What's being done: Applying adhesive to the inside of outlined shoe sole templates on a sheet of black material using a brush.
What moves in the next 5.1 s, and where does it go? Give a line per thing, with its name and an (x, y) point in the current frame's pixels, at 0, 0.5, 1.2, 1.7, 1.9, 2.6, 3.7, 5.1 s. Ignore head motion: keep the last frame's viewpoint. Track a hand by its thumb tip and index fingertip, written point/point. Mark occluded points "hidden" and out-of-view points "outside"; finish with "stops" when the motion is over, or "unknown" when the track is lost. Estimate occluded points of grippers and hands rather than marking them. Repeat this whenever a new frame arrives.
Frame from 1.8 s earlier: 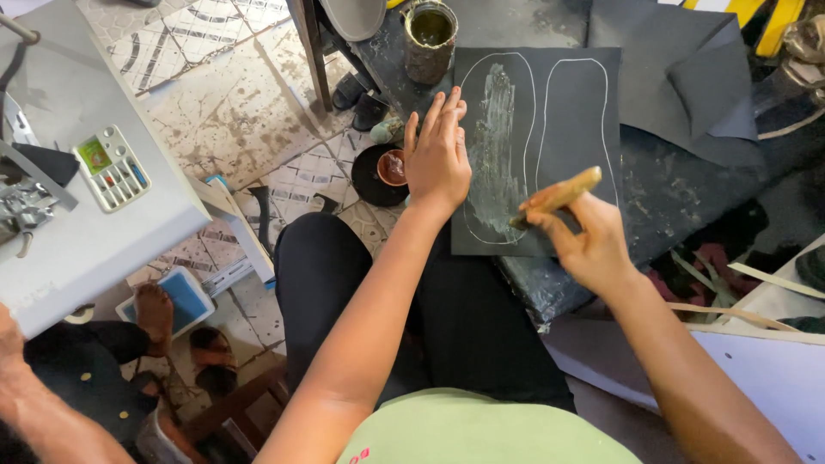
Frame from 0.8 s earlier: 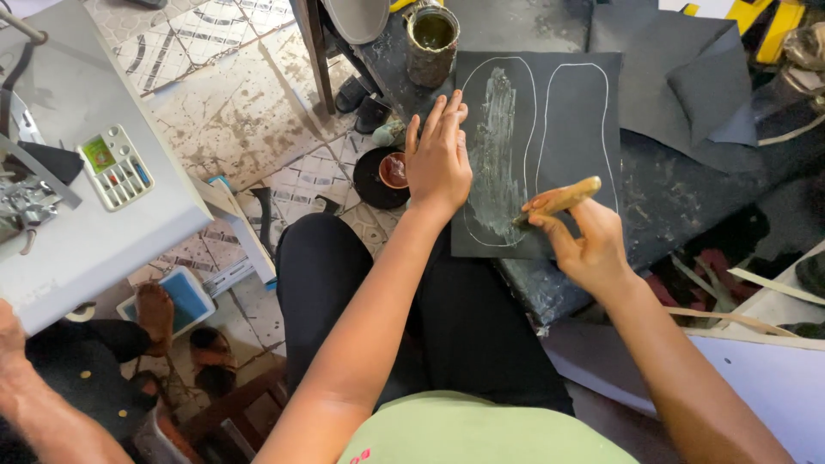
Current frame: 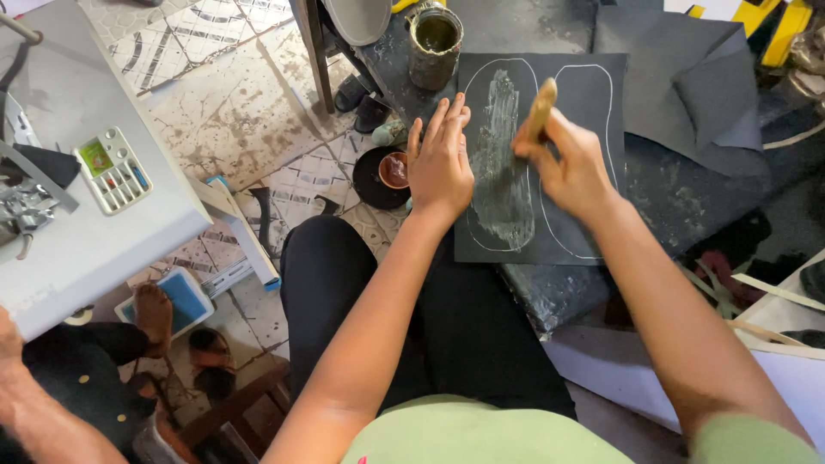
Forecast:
wooden-handled glue brush: (536, 119) (558, 188) (556, 149) (533, 67) (563, 32) (500, 81) (501, 90) (576, 1)
open tin can of glue: (434, 49) (434, 49) (434, 49) (434, 49) (434, 49) (434, 49) (434, 49) (444, 29)
left hand: (460, 137)/(467, 112) (458, 136)/(466, 115) (459, 135)/(467, 113) (459, 135)/(467, 115) (458, 136)/(466, 116) (453, 135)/(463, 104) (458, 133)/(466, 111) (472, 55)/(423, 15)
right hand: (520, 147)/(525, 138) (530, 214)/(536, 190) (524, 176)/(536, 161) (520, 85)/(524, 74) (536, 56)/(553, 37) (496, 87)/(503, 79) (492, 118)/(495, 113) outside

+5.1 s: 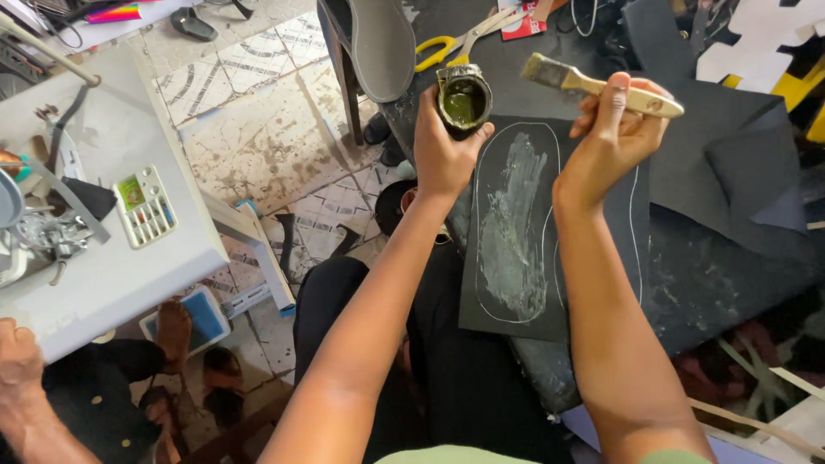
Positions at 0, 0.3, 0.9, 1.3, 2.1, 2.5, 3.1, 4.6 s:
wooden-handled glue brush: (599, 88) (540, 116) (487, 120) (490, 115) (485, 132) (489, 133) (489, 135) (613, 44)
right hand: (623, 76)/(625, 83) (544, 115)/(552, 106) (470, 119)/(480, 112) (478, 111)/(489, 106) (480, 145)/(479, 119) (484, 142)/(482, 120) (478, 144)/(477, 124) (639, 78)/(611, 51)

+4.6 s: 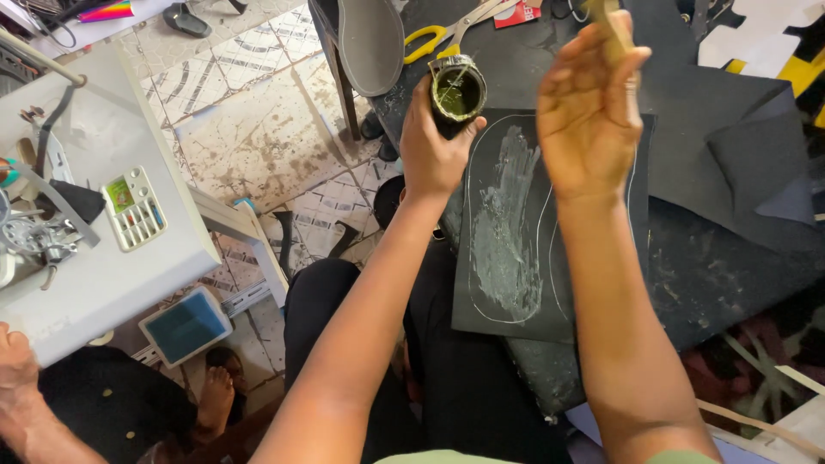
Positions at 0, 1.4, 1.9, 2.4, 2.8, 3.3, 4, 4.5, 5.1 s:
wooden-handled glue brush: (608, 26) (520, 91) (564, 113) (537, 97) (534, 89) (519, 96) (520, 97) (502, 121) (510, 129)
left hand: (485, 117)/(439, 73) (472, 174)/(479, 147) (472, 177)/(483, 147) (482, 187)/(485, 151) stops
right hand: (636, 61)/(607, 33) (505, 121)/(527, 106) (537, 143)/(547, 124) (516, 127)/(539, 114) (519, 112)/(540, 90) (506, 129)/(522, 109) (508, 123)/(524, 107) (491, 146)/(507, 126) (499, 161)/(514, 137)

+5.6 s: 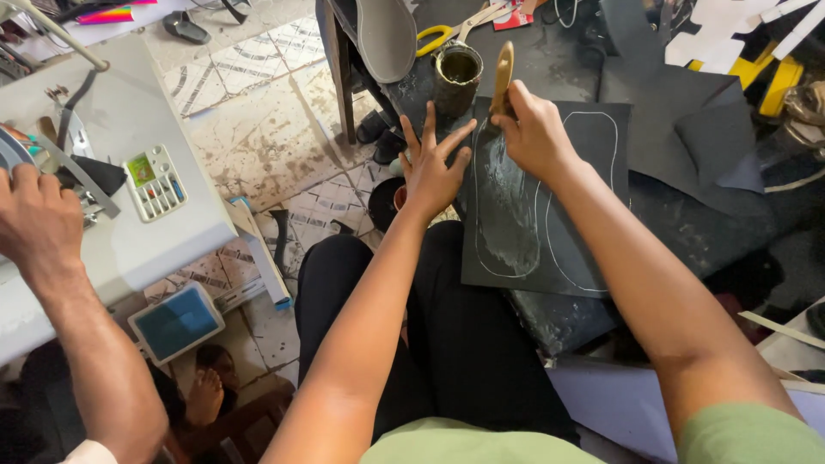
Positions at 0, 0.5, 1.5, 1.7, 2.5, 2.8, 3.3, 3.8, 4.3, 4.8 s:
wooden-handled glue brush: (500, 88) (489, 102) (486, 166) (532, 134) (543, 123) (605, 18) (549, 34) (503, 65) (462, 85) (464, 89)
left hand: (469, 155)/(477, 127) (470, 154)/(475, 124) (458, 150)/(472, 125) (457, 149)/(471, 124) (459, 150)/(472, 126) (456, 150)/(470, 128) (478, 99)/(425, 70) (461, 96)/(419, 56) stops
right hand: (496, 116)/(508, 100) (493, 126)/(499, 109) (491, 180)/(494, 169) (508, 177)/(509, 163) (514, 175)/(512, 164) (575, 22)/(580, 16) (553, 26)/(553, 26) (504, 63)/(508, 48) (453, 89)/(453, 71) (458, 98)/(455, 77)

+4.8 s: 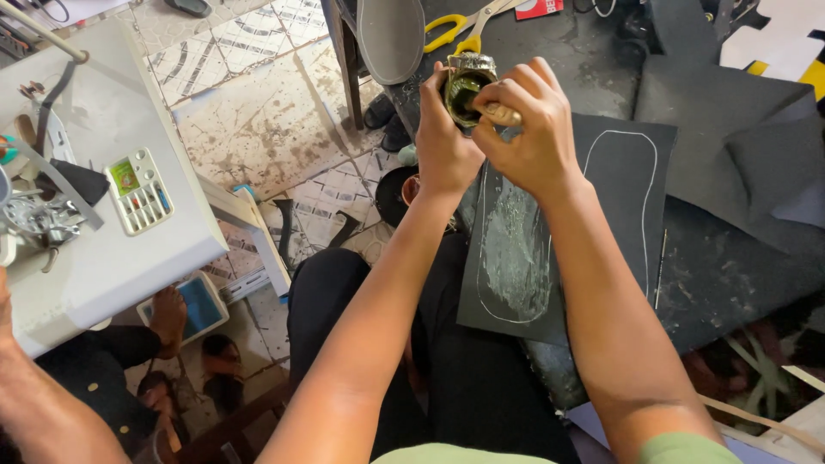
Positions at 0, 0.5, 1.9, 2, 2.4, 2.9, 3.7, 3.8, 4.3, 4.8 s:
wooden-handled glue brush: (494, 112) (501, 108) (571, 43) (625, 22) (707, 94) (637, 137) (603, 127) (596, 168) (595, 120) (605, 177)
left hand: (491, 113)/(442, 69) (492, 110)/(443, 70) (493, 107)/(440, 65) (490, 109)/(441, 68) (485, 125)/(430, 90) (510, 125)/(536, 105) (517, 126)/(535, 119) stops
right hand: (486, 121)/(483, 98) (493, 117)/(491, 98) (604, 48)/(588, 56) (657, 32)/(634, 54) (742, 69)/(719, 81) (607, 138)/(628, 133) (579, 145)/(590, 136) (573, 182)/(581, 172) (579, 133)/(586, 120) (582, 191)/(585, 178)

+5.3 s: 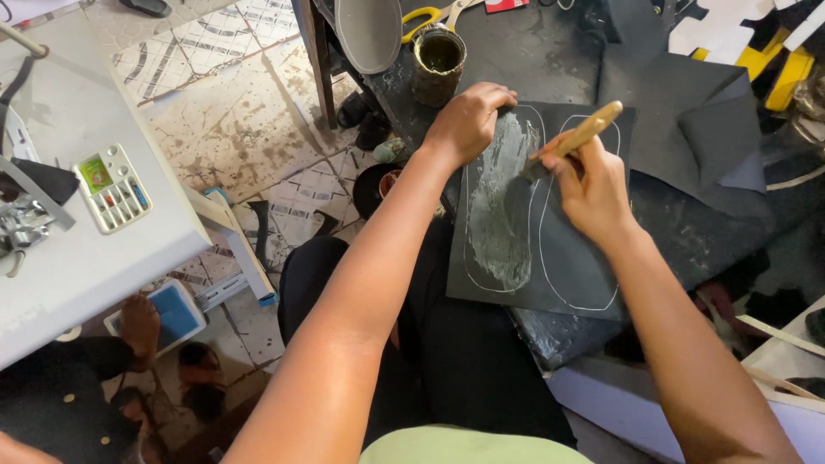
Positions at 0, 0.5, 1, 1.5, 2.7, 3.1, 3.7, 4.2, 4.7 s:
wooden-handled glue brush: (574, 139) (583, 134) (586, 123) (586, 129) (564, 129) (540, 153) (545, 139) (548, 198) (535, 156)
right hand: (548, 152)/(554, 138) (556, 150)/(561, 139) (562, 137)/(568, 125) (560, 142)/(569, 133) (542, 152)/(545, 142) (527, 167)/(532, 162) (527, 159)/(536, 151) (518, 209)/(536, 208) (522, 175)/(526, 168)

